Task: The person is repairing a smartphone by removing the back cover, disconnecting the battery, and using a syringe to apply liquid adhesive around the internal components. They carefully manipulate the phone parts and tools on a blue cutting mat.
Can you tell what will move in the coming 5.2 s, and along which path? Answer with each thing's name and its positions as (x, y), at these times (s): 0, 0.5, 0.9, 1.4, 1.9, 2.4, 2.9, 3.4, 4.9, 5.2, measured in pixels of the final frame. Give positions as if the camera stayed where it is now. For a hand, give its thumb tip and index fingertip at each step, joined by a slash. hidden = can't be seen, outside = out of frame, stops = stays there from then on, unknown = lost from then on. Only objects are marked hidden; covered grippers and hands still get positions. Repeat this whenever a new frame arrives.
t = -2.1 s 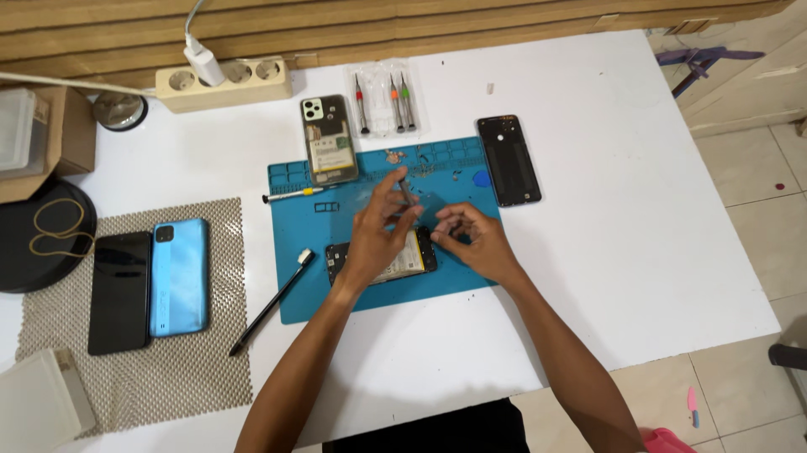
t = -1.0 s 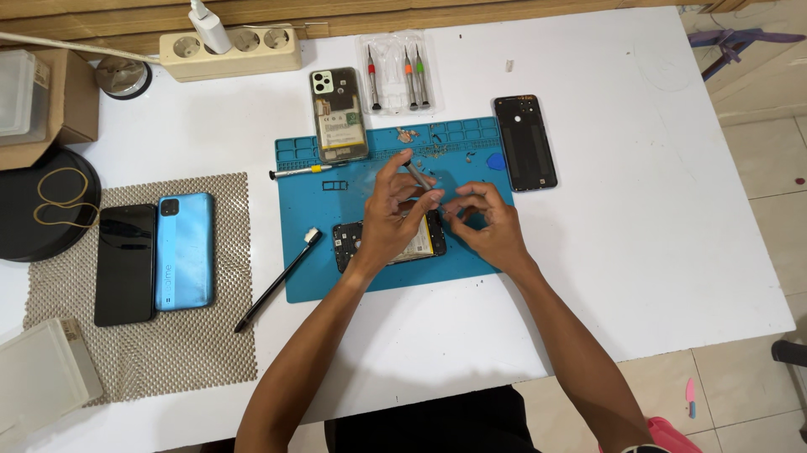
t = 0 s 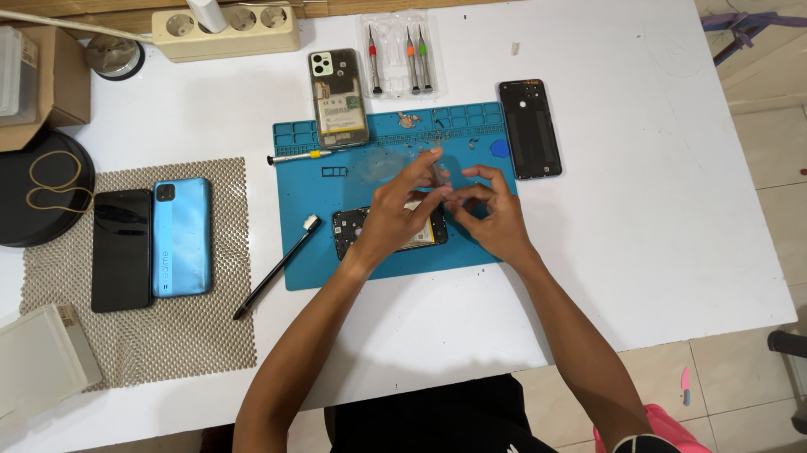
gray precision screwdriver: (438, 179) (435, 187) (438, 191) (442, 198) (446, 200) (438, 189) (446, 203) (448, 199) (387, 184) (393, 187)
left hand: (446, 195)/(437, 148) (442, 205)/(442, 164) (441, 208)/(444, 169) (440, 213)/(454, 180) (449, 213)/(459, 183) (442, 202)/(448, 169) (447, 213)/(460, 192) (447, 224)/(455, 186) (397, 196)/(374, 156) (404, 198)/(379, 157)
right hand: (451, 209)/(465, 173) (447, 222)/(448, 184) (450, 223)/(449, 183) (450, 223)/(451, 180) (437, 213)/(461, 152) (438, 212)/(456, 152) (433, 217)/(449, 158) (441, 264)/(446, 172) (436, 181)/(443, 178) (450, 191)/(453, 187)

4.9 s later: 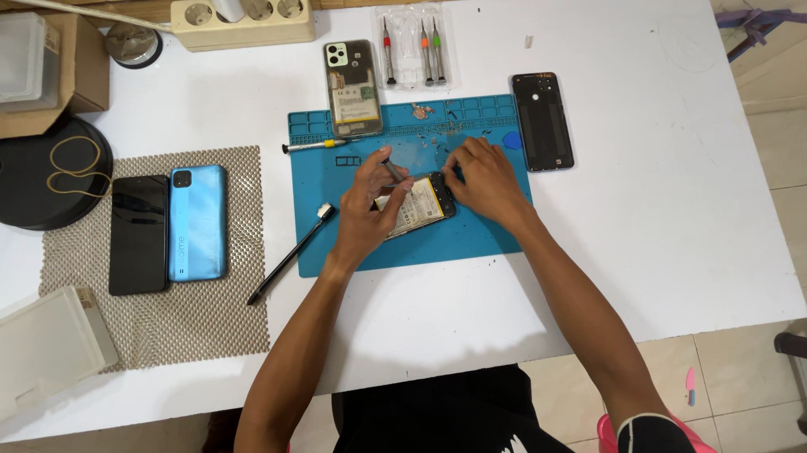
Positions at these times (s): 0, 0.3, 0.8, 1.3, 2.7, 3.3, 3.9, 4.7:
gray precision screwdriver: (398, 175) (405, 178) (417, 172) (420, 178) (447, 158) (453, 164) (453, 161) (449, 159)
left hand: (409, 186)/(387, 146) (416, 188)/(392, 147) (427, 183)/(398, 142) (429, 189)/(401, 149) (450, 176)/(453, 133) (455, 183)/(461, 144) (449, 176)/(460, 150) (450, 172)/(458, 146)
right hand: (447, 173)/(453, 171) (460, 183)/(463, 180) (452, 207)/(454, 196) (448, 211)/(452, 190) (459, 195)/(465, 170) (459, 192)/(469, 162) (445, 184)/(456, 136) (441, 180)/(459, 133)

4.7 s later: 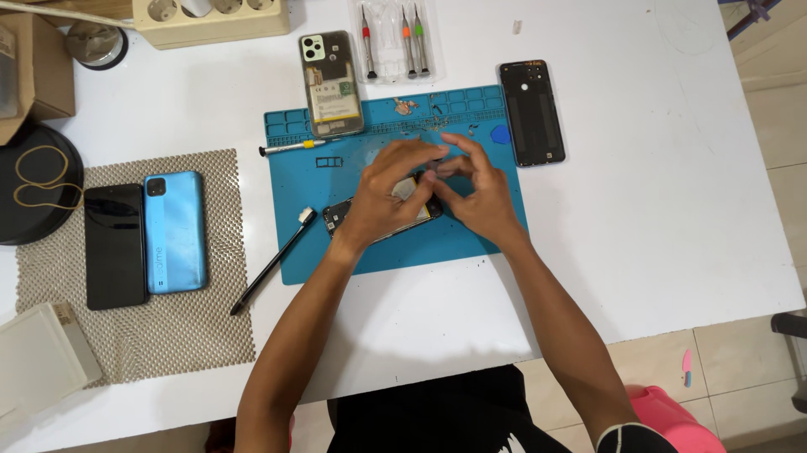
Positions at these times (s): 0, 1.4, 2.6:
gray precision screwdriver: (434, 165) (436, 168) (409, 150)
left hand: (436, 178)/(442, 152) (440, 188)/(443, 149) (423, 166)/(386, 114)
right hand: (428, 183)/(445, 134) (485, 140)/(485, 142) (446, 182)/(452, 156)

